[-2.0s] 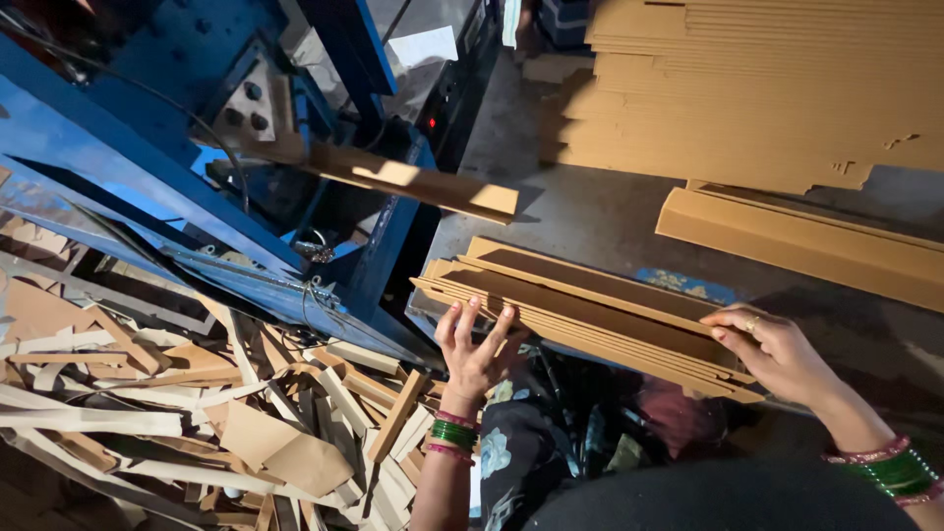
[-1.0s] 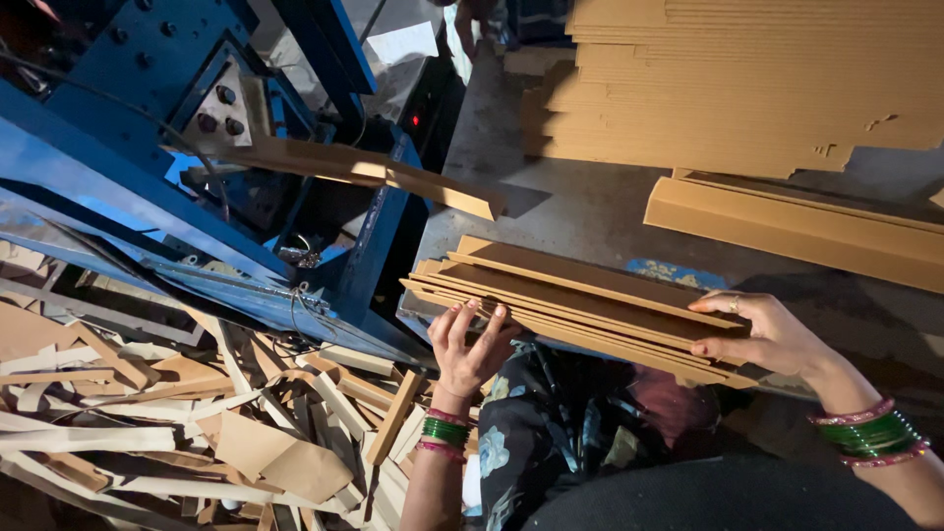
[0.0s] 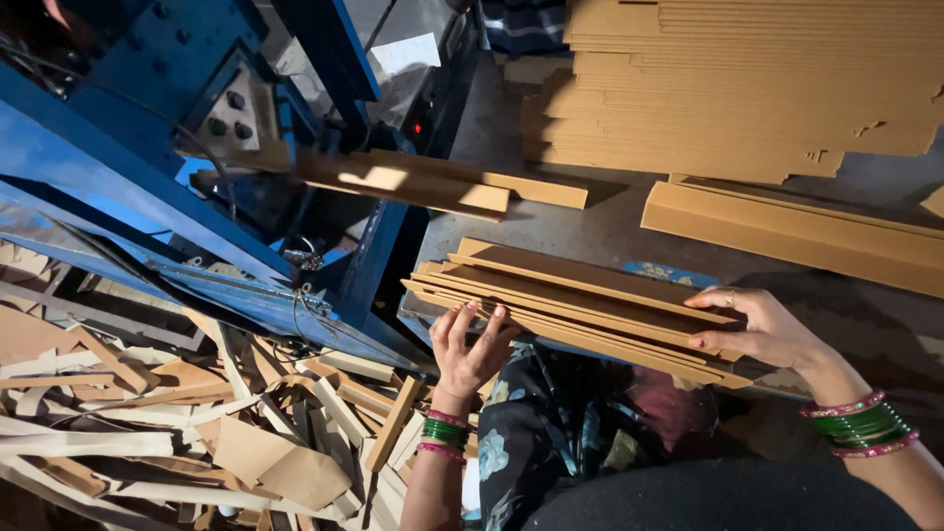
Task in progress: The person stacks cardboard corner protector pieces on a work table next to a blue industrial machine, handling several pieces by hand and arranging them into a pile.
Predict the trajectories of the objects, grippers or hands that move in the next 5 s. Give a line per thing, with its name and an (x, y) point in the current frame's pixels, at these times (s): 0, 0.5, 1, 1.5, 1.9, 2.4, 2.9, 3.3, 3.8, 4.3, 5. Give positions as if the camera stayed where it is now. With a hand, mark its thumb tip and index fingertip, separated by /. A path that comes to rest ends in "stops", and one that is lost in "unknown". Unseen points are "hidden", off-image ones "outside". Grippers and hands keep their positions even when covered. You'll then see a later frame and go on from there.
bundle of nested cardboard corner protectors: (578, 324) (575, 325) (617, 317) (573, 156) (724, 102) outside outside stops
brown cardboard corner protector: (593, 282) (683, 262) (873, 277) stops
left hand: (514, 329)/(503, 308) (511, 330)/(502, 312) (592, 342)/(594, 313) (603, 318)/(586, 276) (596, 312)/(579, 281) (607, 321)/(592, 298) (608, 317)/(589, 296) (605, 314)/(591, 289) (598, 334)/(580, 296) (599, 329)/(581, 291) (595, 320)/(581, 291)
right hand: (696, 346)/(686, 306) (779, 329)/(781, 315) (815, 343)/(879, 325) (552, 276)/(611, 185) (727, 175)/(755, 78) outside (796, 6)/outside (614, 300)/(587, 251) (608, 302)/(600, 271) stops

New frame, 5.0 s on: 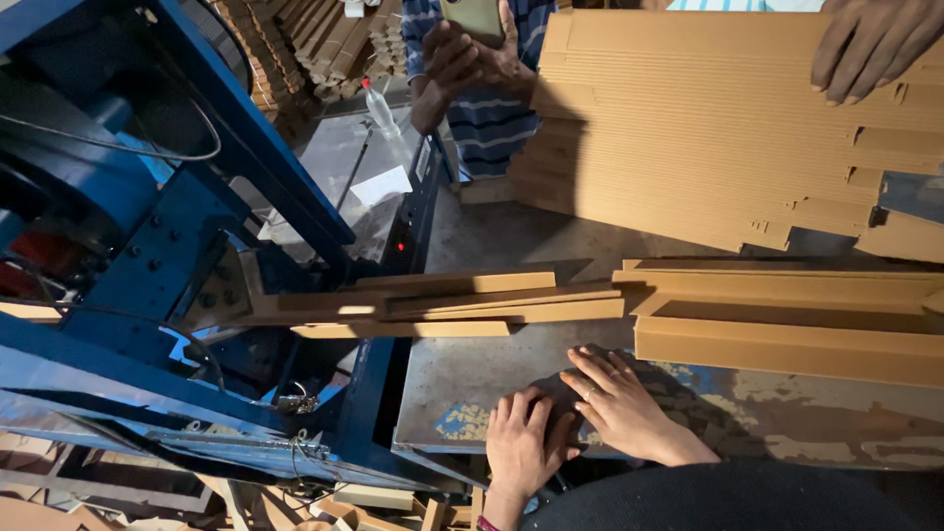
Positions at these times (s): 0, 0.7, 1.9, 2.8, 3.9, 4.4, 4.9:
left hand: (569, 428)/(550, 401) (567, 421)/(549, 401) (565, 423)/(548, 403) (567, 426)/(549, 404) (567, 428)/(548, 405) (568, 426)/(548, 405) (548, 413)/(526, 378)
right hand: (577, 406)/(566, 374) (577, 406)/(566, 376) (576, 407)/(563, 374) (574, 408)/(562, 376) (574, 410)/(561, 379) (573, 411)/(560, 377) (586, 404)/(587, 367)

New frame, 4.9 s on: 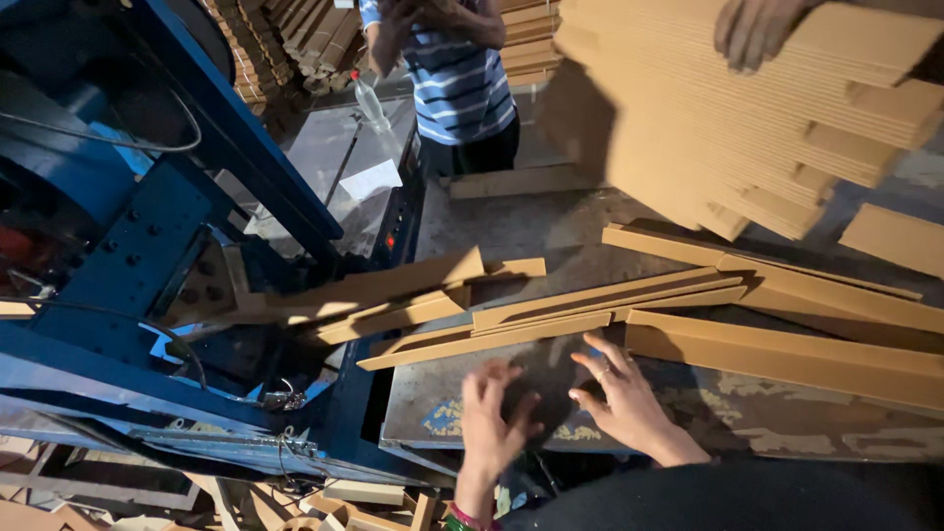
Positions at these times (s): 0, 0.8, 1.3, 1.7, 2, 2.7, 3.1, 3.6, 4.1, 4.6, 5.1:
stack of nested cardboard corner protectors: (561, 316) (561, 316) (541, 340) (552, 375) (550, 372) (666, 416) (689, 415) (657, 421) (687, 437) (683, 437) (689, 425)
small bunch of cardboard corner protectors: hidden hidden (387, 320) (387, 320) (387, 320) (449, 318) (624, 388) (622, 367) (684, 399) (686, 401) (692, 395)
brown cardboard corner protector: hidden hidden hidden hidden hidden hidden (395, 310) (395, 310) (395, 310) (392, 329) (627, 333)
left hand: (537, 404)/(516, 370) (527, 380)/(503, 338) (499, 381)/(494, 357) (495, 414)/(487, 389) (363, 396)/(356, 380) (466, 334)/(467, 315) (687, 399)/(686, 344) (466, 463)/(440, 393) (535, 411)/(546, 414) (425, 340)/(418, 318) (693, 352)/(707, 282)
right hand: (575, 395)/(576, 359) (577, 402)/(580, 366) (650, 385)/(661, 351) (713, 355)/(731, 326) (690, 359)/(704, 332) (781, 424)/(793, 393) (761, 418)/(816, 338) (799, 362)/(824, 320) (803, 406)/(834, 404) (839, 418)/(849, 422) (841, 411)/(848, 411)

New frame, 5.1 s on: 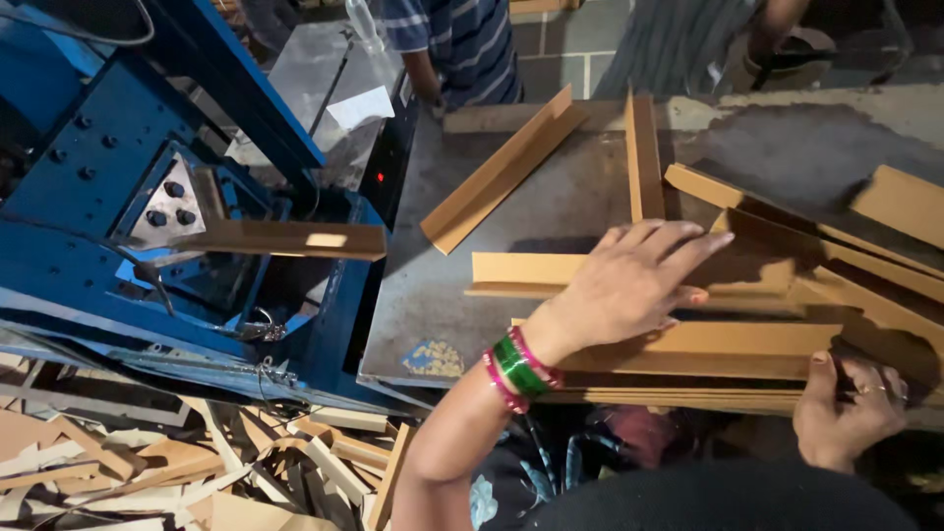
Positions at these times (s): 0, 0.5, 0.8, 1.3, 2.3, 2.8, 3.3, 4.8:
stack of nested cardboard corner protectors: (671, 376) (680, 370) (690, 380) (688, 379) (591, 386) (559, 365) (554, 353) (554, 353)
small bunch of cardboard corner protectors: (679, 348) (675, 338) (684, 351) (681, 351) (711, 318) (711, 318) (695, 305) (711, 283)
left hand: (692, 306)/(721, 233) (530, 326)/(532, 289) (539, 342)/(543, 306) (521, 376)/(541, 334) (559, 411)/(569, 376) (497, 389)/(455, 351) (460, 379)/(423, 347) (456, 378)/(423, 345)
right hand: (825, 375)/(832, 376) (834, 366)/(862, 370) (772, 418)/(871, 366) (775, 407)/(881, 366) (615, 411)/(645, 393) (682, 391)/(701, 354) (720, 336)/(740, 320) (757, 328)/(770, 304)

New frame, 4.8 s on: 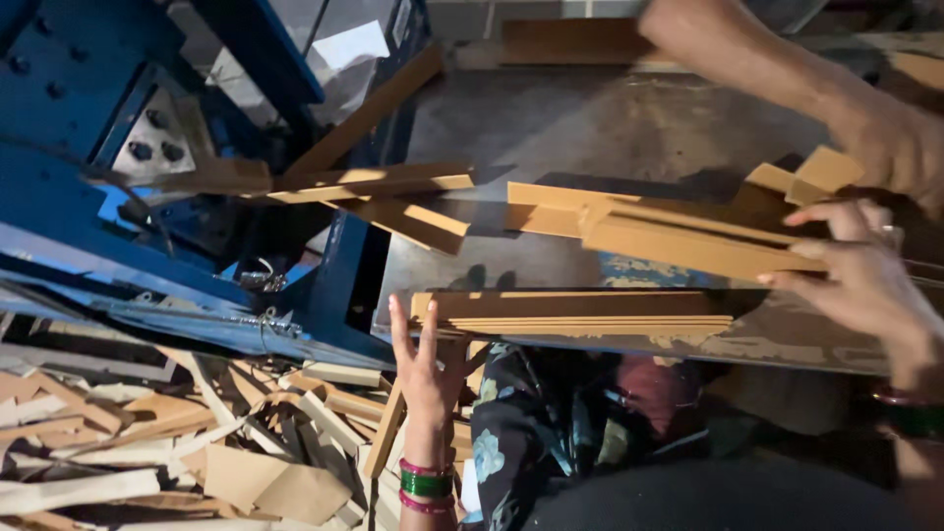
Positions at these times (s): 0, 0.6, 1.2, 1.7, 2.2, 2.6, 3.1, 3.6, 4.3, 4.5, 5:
stack of nested cardboard corner protectors: (568, 313) (571, 319) (568, 312) (564, 315) (567, 318) (564, 315) (752, 324) outside hidden hidden hidden
small bunch of cardboard corner protectors: (723, 246) (635, 266) hidden hidden hidden hidden hidden hidden hidden hidden hidden
brown cardboard corner protector: (649, 211) (649, 211) (649, 211) (649, 211) (649, 211) (649, 211) (649, 211) (649, 211) (649, 211) (649, 211) (718, 286)
brown cardboard corner protector: hidden hidden (709, 274) (709, 274) (709, 274) (709, 274) (709, 274) (709, 274) (687, 273) (723, 268) (812, 271)
brown cardboard corner protector: hidden hidden hidden hidden hidden hidden hidden hidden (388, 230) (377, 222) (433, 282)
bunch of nested cardboard corner protectors: hidden hidden hidden hidden hidden hidden hidden hidden (390, 200) (387, 190) (473, 251)
left hand: (464, 338)/(432, 303) (466, 344)/(435, 307) (465, 341)/(399, 302) (461, 342)/(395, 306) (455, 343)/(395, 305) (509, 347)/(505, 305) (630, 377)/(624, 301) (481, 339)/(450, 296) (412, 262)/(424, 193) (413, 253)/(437, 192) (513, 331)/(558, 290)
right hand: (773, 290)/(788, 266) (684, 306)/(698, 295) (569, 322)/(580, 312) (563, 328)/(575, 314) (560, 338)/(574, 318) (557, 334)/(568, 317) (656, 346)/(659, 297) outside (759, 337)/(779, 263) (806, 294)/(814, 262) (806, 306)/(825, 255)

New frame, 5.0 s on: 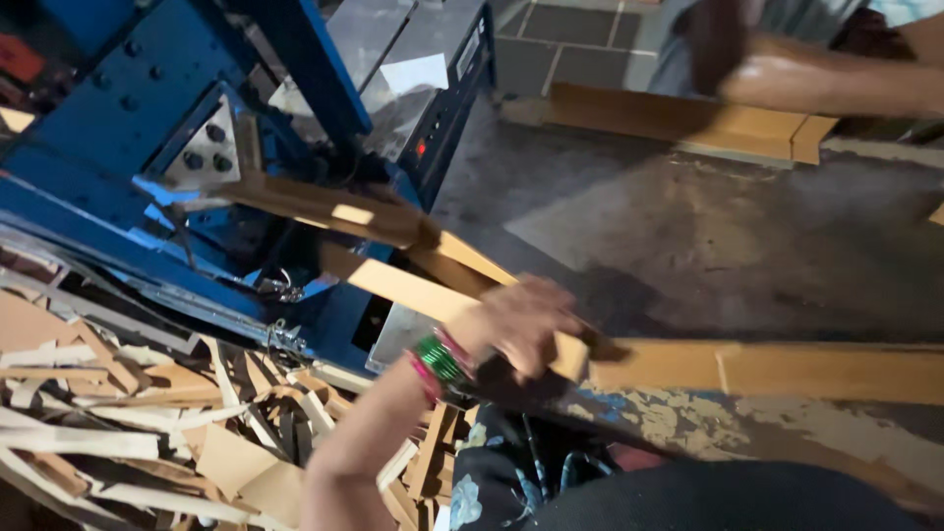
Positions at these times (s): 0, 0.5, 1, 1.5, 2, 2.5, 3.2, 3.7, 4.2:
brown cardboard corner protector: (737, 366) (789, 422) (854, 308) (854, 308) (854, 308) (854, 308) (854, 308) (854, 308) hidden
brown cardboard corner protector: (841, 372) (849, 467) (913, 431) (913, 431) hidden hidden hidden hidden hidden
brown cardboard corner protector: (450, 307) (551, 340) (525, 364) (551, 367) (569, 378) (563, 389) (570, 389) stops
bunch of nested cardboard corner protectors: (494, 283) (599, 311) (599, 311) (637, 195) (671, 349) (625, 367) (563, 374) stops
left hand: (518, 371)/(571, 337) (559, 373)/(579, 353) (505, 392)/(530, 383) (539, 405)/(567, 375) (556, 408)/(587, 392) (559, 413)/(587, 395) (543, 393)/(556, 366) (527, 395)/(545, 378) (522, 397)/(537, 379)
right hand: (832, 404)/(861, 354) (775, 424)/(797, 397) (832, 292)/(825, 254) (704, 179)/(701, 166) (756, 358)/(750, 360) (690, 364)/(678, 360) (626, 366)/(626, 354) (504, 368)/(505, 340) (528, 368)/(517, 354)

